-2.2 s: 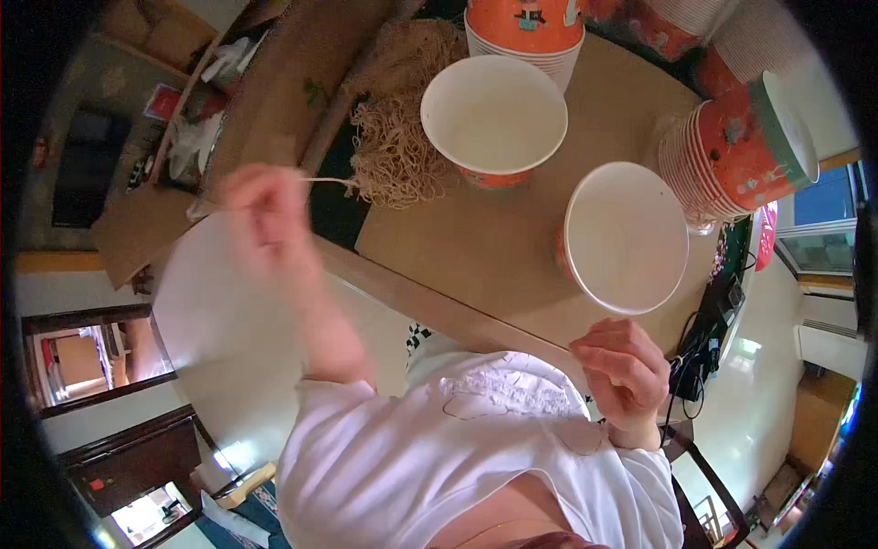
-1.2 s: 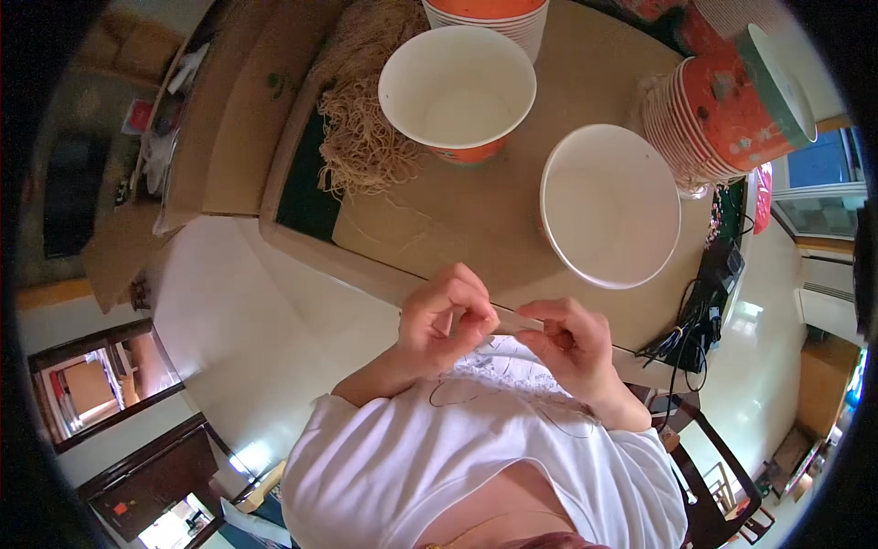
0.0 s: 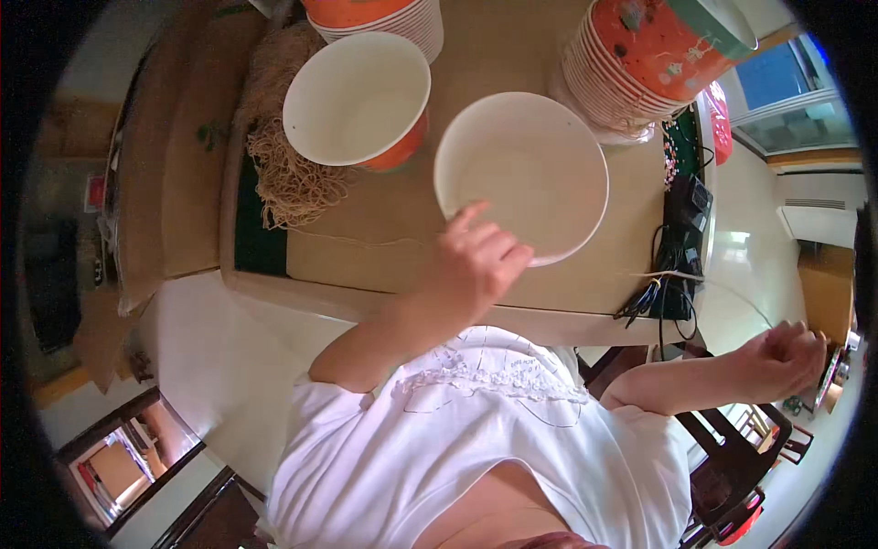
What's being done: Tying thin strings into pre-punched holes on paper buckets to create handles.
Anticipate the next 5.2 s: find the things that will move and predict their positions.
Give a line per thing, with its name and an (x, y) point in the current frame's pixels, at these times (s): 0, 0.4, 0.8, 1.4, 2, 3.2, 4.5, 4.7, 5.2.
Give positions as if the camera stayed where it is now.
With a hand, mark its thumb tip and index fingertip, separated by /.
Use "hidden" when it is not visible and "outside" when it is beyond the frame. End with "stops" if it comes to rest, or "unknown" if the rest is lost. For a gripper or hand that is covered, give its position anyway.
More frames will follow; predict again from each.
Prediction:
orange paper bucket with white interior: (521, 178) (525, 228) (525, 228) (456, 247) (438, 247) (452, 234) stops
thin tan string: (693, 277) (621, 188) (617, 175) (599, 216) (597, 230) (528, 297) (499, 246) (517, 243) (545, 253)
left hand: (514, 264)/(521, 257) (405, 284)/(410, 243) (360, 242)/(349, 212) (526, 313)/(531, 254) (483, 293)/(489, 253) (488, 251)/(492, 262) (498, 258)/(492, 246) (529, 277)/(527, 269) (534, 270)/(541, 264)
right hand: (800, 327)/(815, 323) (650, 203)/(649, 198) (622, 194)/(619, 187) (545, 270)/(544, 259) (511, 279)/(513, 269) (486, 391)/(478, 377) (524, 268)/(523, 258) (528, 255)/(528, 247) (570, 210)/(566, 195)

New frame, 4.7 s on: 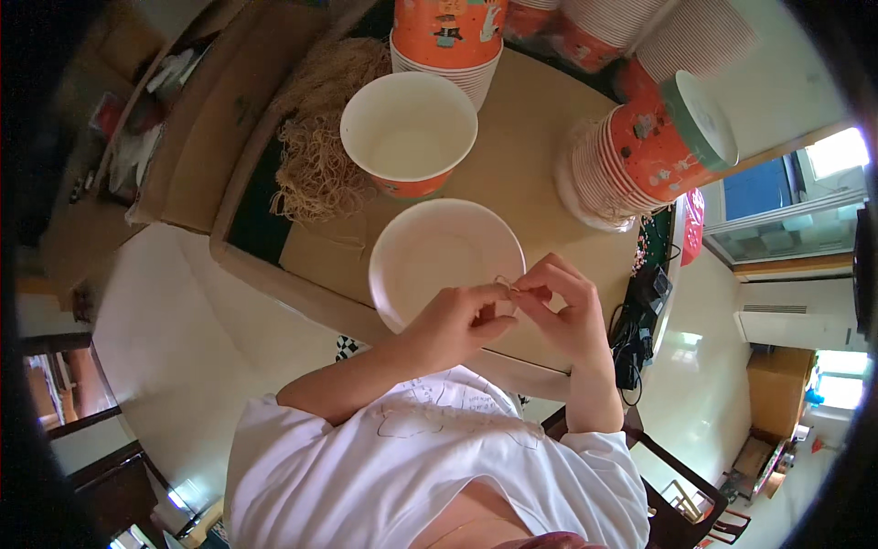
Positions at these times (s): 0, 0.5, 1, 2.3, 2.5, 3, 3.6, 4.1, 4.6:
orange paper bucket with white interior: (446, 268) (446, 268) (421, 265) (451, 264) (453, 257) (453, 258) (450, 249) (457, 256) (447, 247)
thin tan string: (508, 285) (531, 297) (512, 296) (493, 315) (493, 310) (488, 304) (493, 303) (492, 302) (477, 319)
left hand: (511, 316)/(510, 310) (519, 308)/(525, 305) (496, 298)/(509, 290) (470, 339)/(478, 332) (476, 327)/(490, 321) (480, 332)/(477, 322) (468, 319)/(475, 312) (485, 312)/(479, 311) (487, 305)/(473, 305)
right hand: (516, 296)/(517, 290) (559, 265)/(559, 253) (494, 305)/(491, 291) (497, 303)/(501, 298) (498, 301)/(503, 298) (496, 308)/(501, 303) (501, 302)/(508, 296) (491, 312)/(499, 307) (493, 311)/(500, 305)

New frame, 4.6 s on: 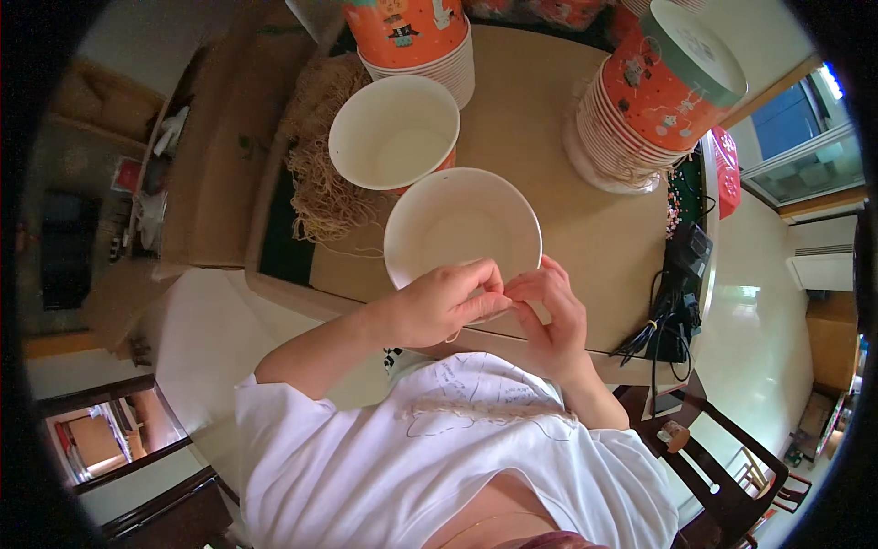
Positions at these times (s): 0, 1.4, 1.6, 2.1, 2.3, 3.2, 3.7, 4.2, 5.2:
orange paper bucket with white interior: (462, 242) (457, 303) (457, 305) (458, 298) (457, 300) (445, 293) (449, 296) (449, 291) (443, 290)
thin tan string: (494, 313) (496, 331) (504, 337) (508, 338) (512, 345) (458, 289) (465, 294) (493, 321) (491, 322)
left hand: (502, 298)/(488, 299) (475, 311)/(473, 293) (483, 317)/(480, 296) (491, 347)/(479, 328) (510, 362)/(503, 346) (488, 341)/(487, 301) (491, 341)/(499, 318) (472, 346)/(473, 344) (474, 301)/(479, 313)
right hand: (510, 303)/(515, 296) (510, 299)/(513, 288) (509, 298)/(512, 287) (508, 294)/(513, 286) (503, 293)/(510, 289) (496, 303)/(503, 294) (497, 299)/(504, 292) (499, 304)/(507, 298) (494, 327)/(503, 321)

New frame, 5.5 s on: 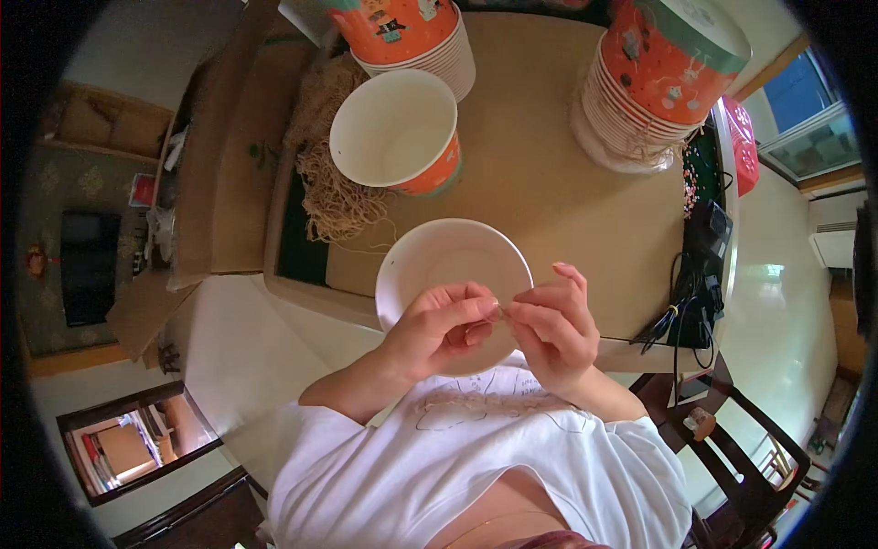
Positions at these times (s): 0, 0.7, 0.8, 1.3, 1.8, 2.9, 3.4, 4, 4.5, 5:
thin tan string: (499, 313) (494, 313) (493, 312) (484, 312) (473, 306) (466, 314) (473, 316) (458, 313) (483, 311) (465, 320)
left hand: (484, 298)/(490, 309) (479, 319)/(485, 312) (480, 320)/(486, 312) (470, 312)/(477, 299) (460, 310)/(464, 302) (454, 314)/(458, 305) (453, 313)/(456, 304) (446, 306)/(444, 302) (467, 302)/(467, 290) (403, 314)/(403, 310)
right hand: (505, 320)/(509, 306) (498, 323)/(507, 301) (495, 320)/(506, 305) (488, 317)/(501, 307) (483, 320)/(490, 311) (477, 327)/(480, 317) (475, 328)/(480, 317) (475, 329)/(477, 325) (483, 327)/(489, 314) (525, 321)/(529, 315)

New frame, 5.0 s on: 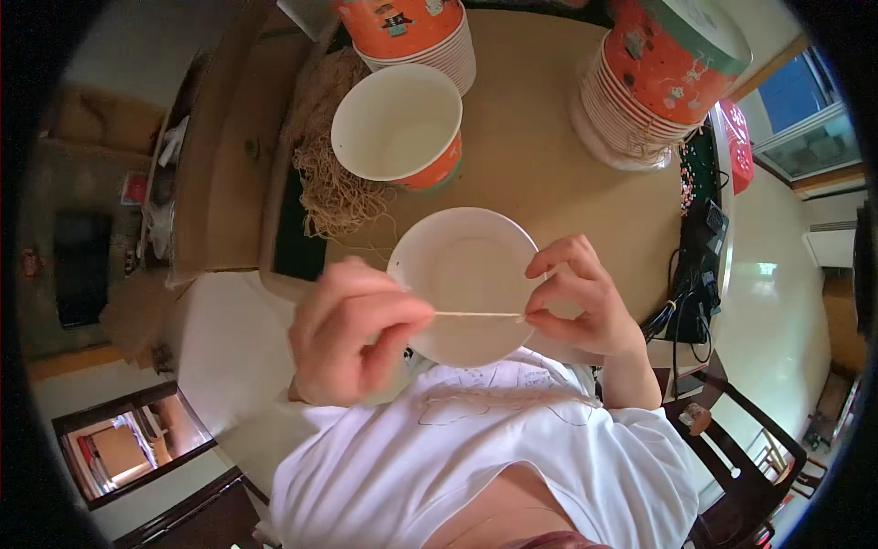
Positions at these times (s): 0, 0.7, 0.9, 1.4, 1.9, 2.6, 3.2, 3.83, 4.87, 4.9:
orange paper bucket with white interior: (465, 285) (465, 257) (468, 257) (524, 234) (500, 238) (454, 257) (516, 242) (519, 231) (523, 222) (526, 221)
thin tan string: (475, 314) (378, 290) (362, 287) (424, 301) (448, 321) (409, 316) (440, 293) (451, 289) (471, 265) (470, 262)
left hand: (415, 308)/(417, 303) (245, 213)/(265, 196) (242, 207)/(260, 191) (373, 271)/(372, 266) (445, 359)/(439, 351) (403, 319)/(398, 306) (438, 284)/(435, 278) (442, 284)/(444, 279) (475, 308)/(474, 294) (478, 313)/(481, 297)
right hand: (531, 316)/(536, 310) (503, 342)/(493, 325) (495, 347)/(489, 332) (517, 317)/(520, 310) (471, 311)/(467, 291) (441, 332)/(440, 311) (474, 312)/(480, 304) (472, 296)/(470, 272) (471, 269)/(474, 264) (472, 266)/(474, 262)

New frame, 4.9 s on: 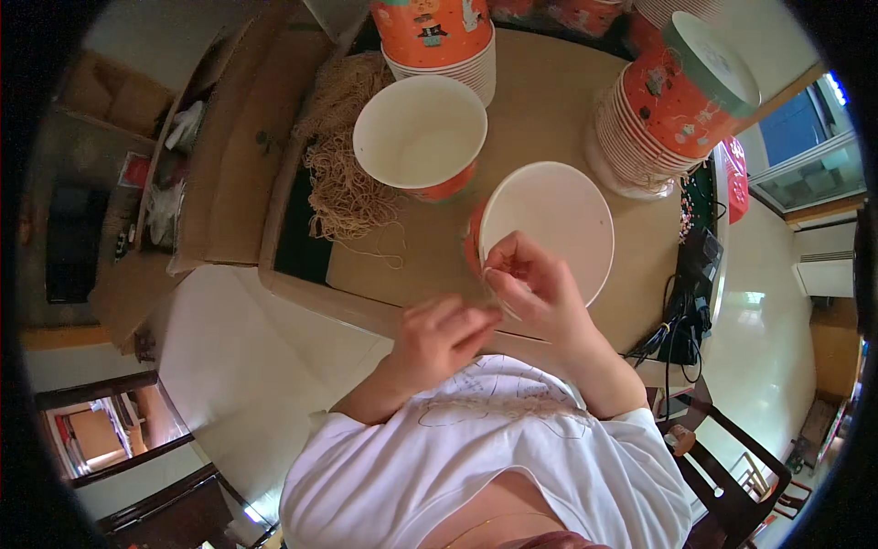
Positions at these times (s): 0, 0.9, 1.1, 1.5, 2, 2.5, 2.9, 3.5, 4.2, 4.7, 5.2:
orange paper bucket with white interior: (543, 239) (508, 275) (509, 275) (509, 275) (509, 275) (509, 275) (509, 275) (509, 275) (509, 275) (509, 275) (493, 268)
thin tan string: (486, 274) (574, 255) (576, 273) (553, 271) (548, 272) (547, 272) (551, 272) (542, 281) (523, 285) (542, 328) (513, 319)
left hand: (487, 325)/(493, 309) (440, 327)/(445, 312) (435, 323)/(452, 293) (577, 497)/(600, 468) (607, 488)/(617, 446) (654, 463)/(651, 412) outside/(641, 507) (537, 312)/(518, 315) (541, 338)/(523, 343) (547, 343)/(554, 312) (517, 341)/(547, 288)
right hand: (487, 278)/(489, 275) (756, 254)/(755, 241) (740, 266)/(732, 268) (655, 274)/(653, 274) (645, 279)/(646, 278) (641, 283)/(642, 279) (635, 288)/(638, 284) (586, 326)/(587, 323) (550, 345)/(559, 337) (550, 430)/(551, 429) (557, 319)/(563, 316)

